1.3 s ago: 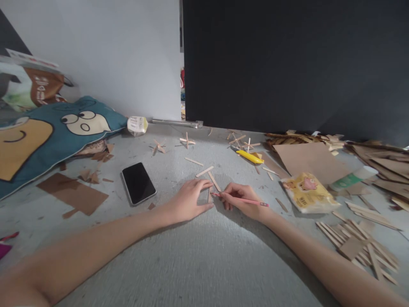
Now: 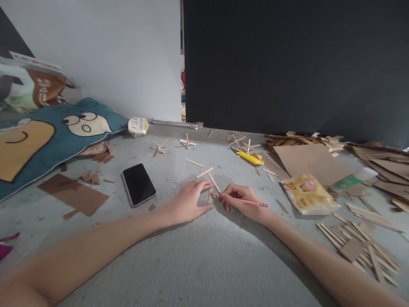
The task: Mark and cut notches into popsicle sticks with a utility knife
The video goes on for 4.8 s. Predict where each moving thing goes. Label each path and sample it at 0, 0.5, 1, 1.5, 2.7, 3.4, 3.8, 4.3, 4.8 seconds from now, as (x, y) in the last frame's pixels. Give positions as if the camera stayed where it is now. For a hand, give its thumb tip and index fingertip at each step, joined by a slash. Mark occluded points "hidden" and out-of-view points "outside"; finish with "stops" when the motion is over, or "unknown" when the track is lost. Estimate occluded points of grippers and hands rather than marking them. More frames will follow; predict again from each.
left hand: (214, 207)/(215, 187) (214, 207)/(215, 187) (195, 183)/(199, 173) (213, 205)/(212, 181) stops

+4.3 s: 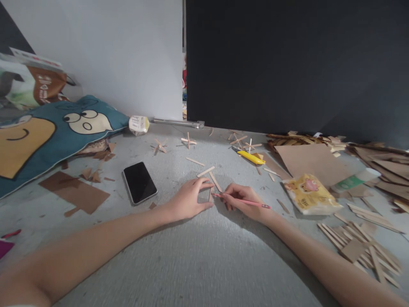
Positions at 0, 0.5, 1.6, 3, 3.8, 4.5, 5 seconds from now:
left hand: (213, 204)/(213, 182) (213, 205)/(213, 182) (212, 204)/(215, 182) (201, 189)/(203, 193) (210, 209)/(216, 194) (210, 212)/(218, 199) (211, 213)/(220, 200)
right hand: (221, 194)/(225, 201) (222, 194)/(225, 201) (221, 196)/(225, 203) (226, 191)/(223, 200) (224, 195)/(219, 196) (224, 199)/(218, 200) (221, 199)/(222, 204)

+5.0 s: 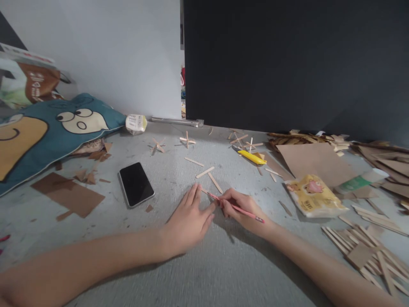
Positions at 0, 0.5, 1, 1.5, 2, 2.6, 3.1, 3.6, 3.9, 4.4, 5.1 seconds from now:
pink pencil: (236, 208) (236, 208) (237, 208) (237, 207) (237, 207) (236, 208) (236, 208) (235, 209) (235, 208) (239, 207) (242, 178)
wooden popsicle stick: (207, 193) (207, 193) (208, 193) (208, 193) (207, 193) (208, 193) (207, 194) (206, 193) (206, 193) (206, 196) (204, 181)
left hand: (211, 216)/(220, 201) (210, 215)/(219, 200) (211, 216)/(218, 201) (210, 216)/(220, 200) (210, 215)/(218, 201) (210, 215)/(218, 201) (209, 215)/(216, 201) (209, 215)/(218, 201) (209, 215)/(217, 200) (207, 214)/(214, 200) (200, 188)/(201, 194)
right hand: (220, 201)/(221, 207) (220, 201)/(221, 207) (222, 200)/(222, 206) (222, 200)/(222, 206) (222, 200)/(223, 207) (221, 202)/(223, 208) (220, 202)/(223, 209) (219, 202)/(221, 208) (220, 201)/(221, 208) (224, 199)/(222, 203) (245, 182)/(233, 170)

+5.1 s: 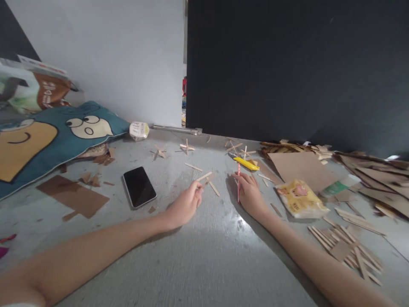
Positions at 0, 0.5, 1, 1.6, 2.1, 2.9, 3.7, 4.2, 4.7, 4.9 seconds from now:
pink pencil: (238, 182) (230, 188) stops
yellow utility knife: (245, 163) (245, 163) (248, 163) (242, 179) (244, 174) (230, 194) (228, 197) (221, 202) stops
wooden popsicle stick: (203, 185) (198, 172) (197, 173) (200, 174) (201, 176) (200, 176) (195, 177) (196, 180) stops
left hand: (200, 191)/(201, 197) (199, 180)/(198, 187) (202, 183)/(199, 187) (204, 189)/(204, 184) (201, 191)/(203, 187) (202, 183)/(199, 192) (201, 187)/(197, 186) (202, 189)/(198, 177) stops
right hand: (241, 187)/(230, 176) (242, 179)/(236, 168) (241, 161)/(244, 162) (241, 179)/(239, 174) (244, 177)/(239, 178) (226, 199)/(225, 187) (225, 201)/(219, 185) (218, 210)/(212, 188) stops

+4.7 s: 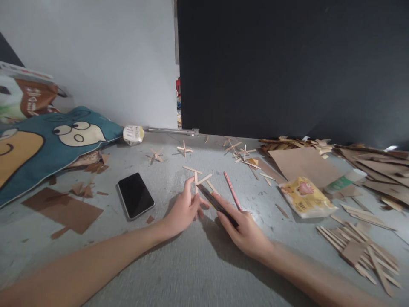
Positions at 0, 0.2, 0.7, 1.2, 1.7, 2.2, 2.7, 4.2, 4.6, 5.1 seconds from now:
yellow utility knife: (222, 209) (223, 209) (223, 209) (228, 202) (231, 202) (231, 203) (233, 199) (260, 201) (249, 210) (248, 210)
wooden popsicle stick: (196, 183) (197, 184) (197, 184) (199, 183) (202, 183) (202, 183) (203, 197) (211, 210) stops
left hand: (202, 194)/(197, 180) (203, 194)/(199, 180) (204, 194)/(199, 181) (203, 187)/(201, 198) (203, 188)/(201, 201) (203, 189)/(202, 199) (199, 194)/(195, 207) (213, 222)/(219, 207) stops
right hand: (220, 215)/(211, 194) (220, 214)/(212, 194) (221, 215)/(212, 194) (227, 206)/(220, 194) (228, 203)/(217, 193) (228, 204)/(219, 195) (230, 202)/(224, 191) (238, 196)/(234, 196) (225, 207)/(221, 210) (225, 208)/(220, 211)

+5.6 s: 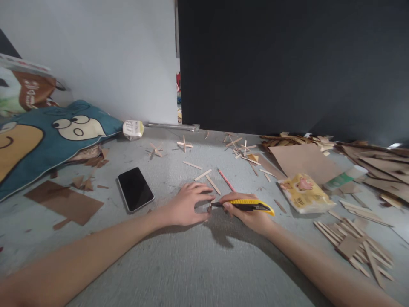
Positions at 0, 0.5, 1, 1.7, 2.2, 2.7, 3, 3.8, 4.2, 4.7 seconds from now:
yellow utility knife: (247, 205) (246, 205) (242, 205) (250, 179) (241, 180) (237, 183) (236, 184) (231, 187) (234, 185) (230, 186)
left hand: (211, 217)/(218, 202) (211, 216)/(218, 202) (208, 204)/(217, 195) (207, 202)/(215, 191) (213, 213)/(223, 187) (215, 216)/(214, 185) (215, 215)/(215, 186) (215, 215)/(221, 194) (191, 185)/(193, 174) (190, 186)/(193, 175)
right hand: (223, 202)/(218, 205) (223, 202)/(218, 205) (218, 202)/(214, 207) (231, 178)/(227, 174) (230, 157)/(240, 180) (226, 167)/(239, 185) (225, 169)/(237, 187) (215, 173)/(230, 190) stops

